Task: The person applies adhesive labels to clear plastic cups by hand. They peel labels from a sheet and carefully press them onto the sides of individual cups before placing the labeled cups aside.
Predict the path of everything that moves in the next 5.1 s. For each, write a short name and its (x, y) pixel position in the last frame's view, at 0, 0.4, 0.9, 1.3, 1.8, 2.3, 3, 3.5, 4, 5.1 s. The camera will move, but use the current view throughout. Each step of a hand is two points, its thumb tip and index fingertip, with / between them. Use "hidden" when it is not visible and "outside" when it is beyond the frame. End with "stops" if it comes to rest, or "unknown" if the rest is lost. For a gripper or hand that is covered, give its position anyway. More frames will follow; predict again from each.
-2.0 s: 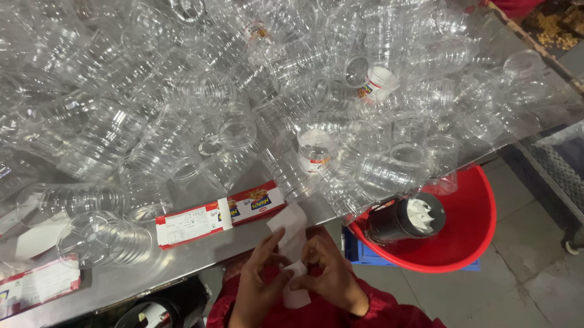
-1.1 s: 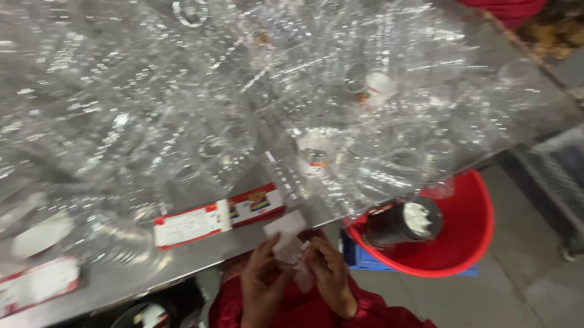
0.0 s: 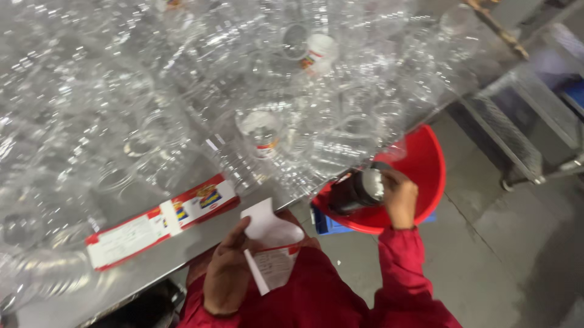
red and white printed label: (272, 244) (312, 285) (344, 223) (349, 214) (283, 281) (266, 286) (257, 287) (222, 244) (225, 263) (253, 250)
clear plastic jar: hidden (297, 178) (291, 169) (291, 229) (258, 285) (252, 296) (251, 293) (214, 236) (212, 249) (253, 252)
left hand: (242, 259)/(249, 224) (286, 293)/(304, 282) (309, 166)/(264, 155) (296, 230)/(252, 191) (247, 283)/(238, 246) (247, 294)/(236, 255) (243, 287)/(231, 258) (178, 266)/(195, 265) (194, 268)/(203, 266) (219, 279)/(223, 270)
right hand: (382, 177)/(383, 171) (320, 264)/(298, 251) (354, 204)/(355, 213) (351, 200)/(349, 207) (284, 261)/(287, 261) (267, 266)/(271, 259) (267, 259)/(265, 251) (256, 265)/(255, 222) (271, 287)/(254, 280) (290, 234)/(283, 204)

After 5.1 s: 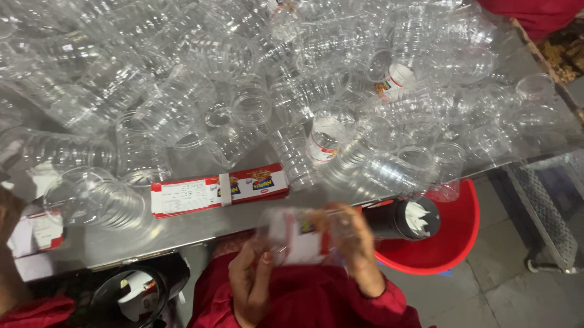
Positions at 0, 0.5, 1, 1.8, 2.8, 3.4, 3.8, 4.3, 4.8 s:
red and white printed label: (301, 237) (457, 234) hidden hidden hidden hidden hidden hidden hidden
clear plastic jar: (306, 237) (448, 241) hidden hidden hidden hidden hidden hidden hidden
red and white printed label: hidden hidden (248, 174) (233, 156) (276, 240) (279, 256) (271, 237) (253, 229) (279, 219)
left hand: (267, 253)/(271, 246) (266, 195)/(262, 175) (254, 182)/(250, 184) (233, 169)/(230, 179) (269, 246)/(268, 243) (273, 252)/(274, 248) (260, 242)/(256, 239) (228, 229)/(223, 233) (281, 246)/(271, 211)
right hand: (337, 233)/(335, 204) (468, 239)/(447, 230) (472, 238)/(470, 237) (272, 204)/(270, 179) (276, 225)/(273, 204) (275, 249)/(274, 237) (342, 198)/(333, 193) (291, 238)/(293, 213) (288, 247)/(291, 245)

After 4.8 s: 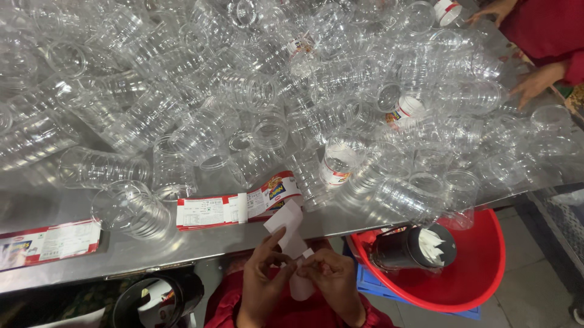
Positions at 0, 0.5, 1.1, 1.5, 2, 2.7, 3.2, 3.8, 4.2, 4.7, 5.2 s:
red and white printed label: (292, 241) (282, 236) (287, 241) (290, 236) (300, 246) (307, 261) (314, 265) (338, 291) (343, 301) (336, 289) (375, 264)
clear plastic jar: (309, 179) (309, 179) (309, 179) (309, 179) (309, 179) (309, 179) (309, 179) (309, 179) (309, 179) (309, 179) (296, 199)
left hand: (294, 268)/(284, 233) (294, 266)/(274, 233) (292, 272)/(281, 237) (301, 270)/(284, 233) (301, 275)/(291, 238) (284, 275)/(292, 239) (284, 263)/(297, 238) (306, 301)/(338, 290) (313, 298)/(343, 294) (306, 266)/(323, 254) (297, 222)/(307, 213)
right hand: (301, 270)/(304, 267) (303, 271)/(296, 255) (301, 272)/(299, 261) (307, 265)/(308, 260) (365, 231)/(359, 240) (507, 283)/(489, 287) (431, 238)/(429, 227) (383, 278)/(368, 261) (361, 284)/(327, 284) (345, 273)/(339, 274) (379, 240)/(384, 239)

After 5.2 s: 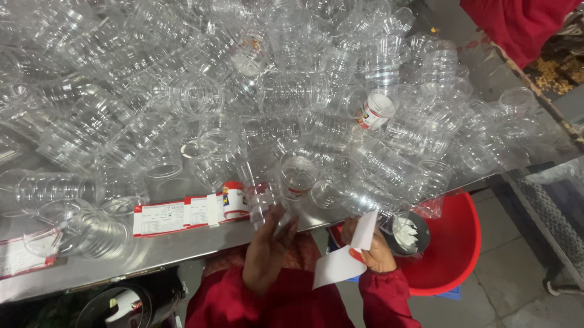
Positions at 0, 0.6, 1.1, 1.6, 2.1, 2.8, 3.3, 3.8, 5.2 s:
red and white printed label: (349, 255) (337, 227) (349, 238) (410, 239) (393, 263) (341, 281) (300, 289) (293, 288) (275, 247)
clear plastic jar: (263, 194) (268, 245) (277, 261) (277, 261) (282, 269) (287, 277) (281, 293) (277, 295) (272, 246)
clear jar with red and white label: (297, 177) (297, 177) (297, 177) (314, 236) outside hidden hidden hidden hidden
left hand: (269, 217)/(280, 208) (222, 242)/(230, 253) (304, 250)/(301, 216) (284, 240)/(278, 241) (384, 36)/outside (259, 250)/(274, 241) (277, 292)/(281, 251) (272, 293)/(279, 251) (252, 257)/(258, 263)
right hand: (353, 231)/(357, 230) (338, 210)/(332, 205) (343, 221)/(341, 215) (416, 225)/(406, 227) (392, 240)/(388, 237) (347, 262)/(348, 263) (304, 269)/(308, 267) (298, 269)/(302, 264) (289, 263)/(289, 250)

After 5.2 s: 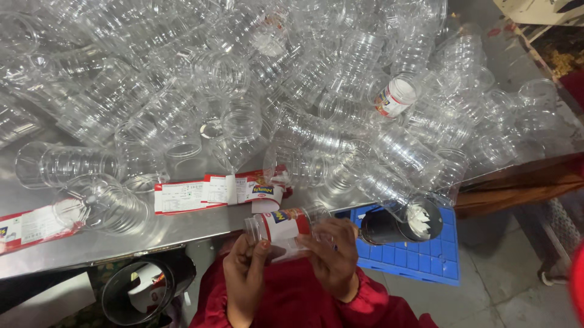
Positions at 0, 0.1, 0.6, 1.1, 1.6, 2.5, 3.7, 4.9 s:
red and white printed label: (287, 232) (287, 233) (307, 230) outside hidden hidden hidden hidden
clear plastic jar: (290, 233) (290, 234) (313, 229) outside hidden hidden hidden hidden
red and white printed label: hidden hidden hidden hidden hidden hidden (211, 260) (297, 226)
left hand: (264, 242)/(269, 248) (267, 245)/(271, 250) (259, 243)/(256, 231) (249, 223)/(235, 202) (259, 218)/(254, 190) (264, 218)/(248, 185) outside outside
right hand: (301, 249)/(302, 236) (299, 242)/(301, 231) (332, 250)/(334, 201) (401, 89)/(418, 57) (277, 218)/(273, 193) (305, 200)/(307, 196) (282, 240)/(282, 231) (340, 196)/(333, 202)

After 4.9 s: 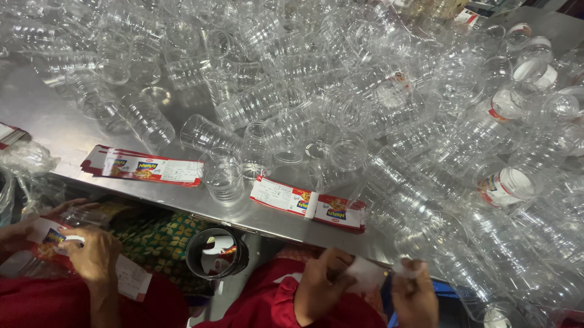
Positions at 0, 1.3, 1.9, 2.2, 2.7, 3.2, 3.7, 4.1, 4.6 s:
red and white printed label: (363, 275) (354, 253) (351, 247) (358, 254) (357, 255) (349, 255) (368, 265) (373, 283) (382, 298)
left hand: (90, 240)/(89, 229) (348, 286)/(353, 243) (354, 287)/(349, 242) (351, 294)/(358, 248) (354, 292)/(357, 245) (335, 278)/(341, 237) (342, 272)/(355, 241) (341, 274)/(363, 251) (350, 297)/(379, 282)
right hand: (422, 265)/(413, 268) (353, 287)/(355, 284) (368, 283)/(364, 279) (357, 290)/(360, 290) (363, 282)/(363, 287) (513, 313)/(503, 315) (507, 318)/(508, 315) (520, 318)/(522, 315) outside

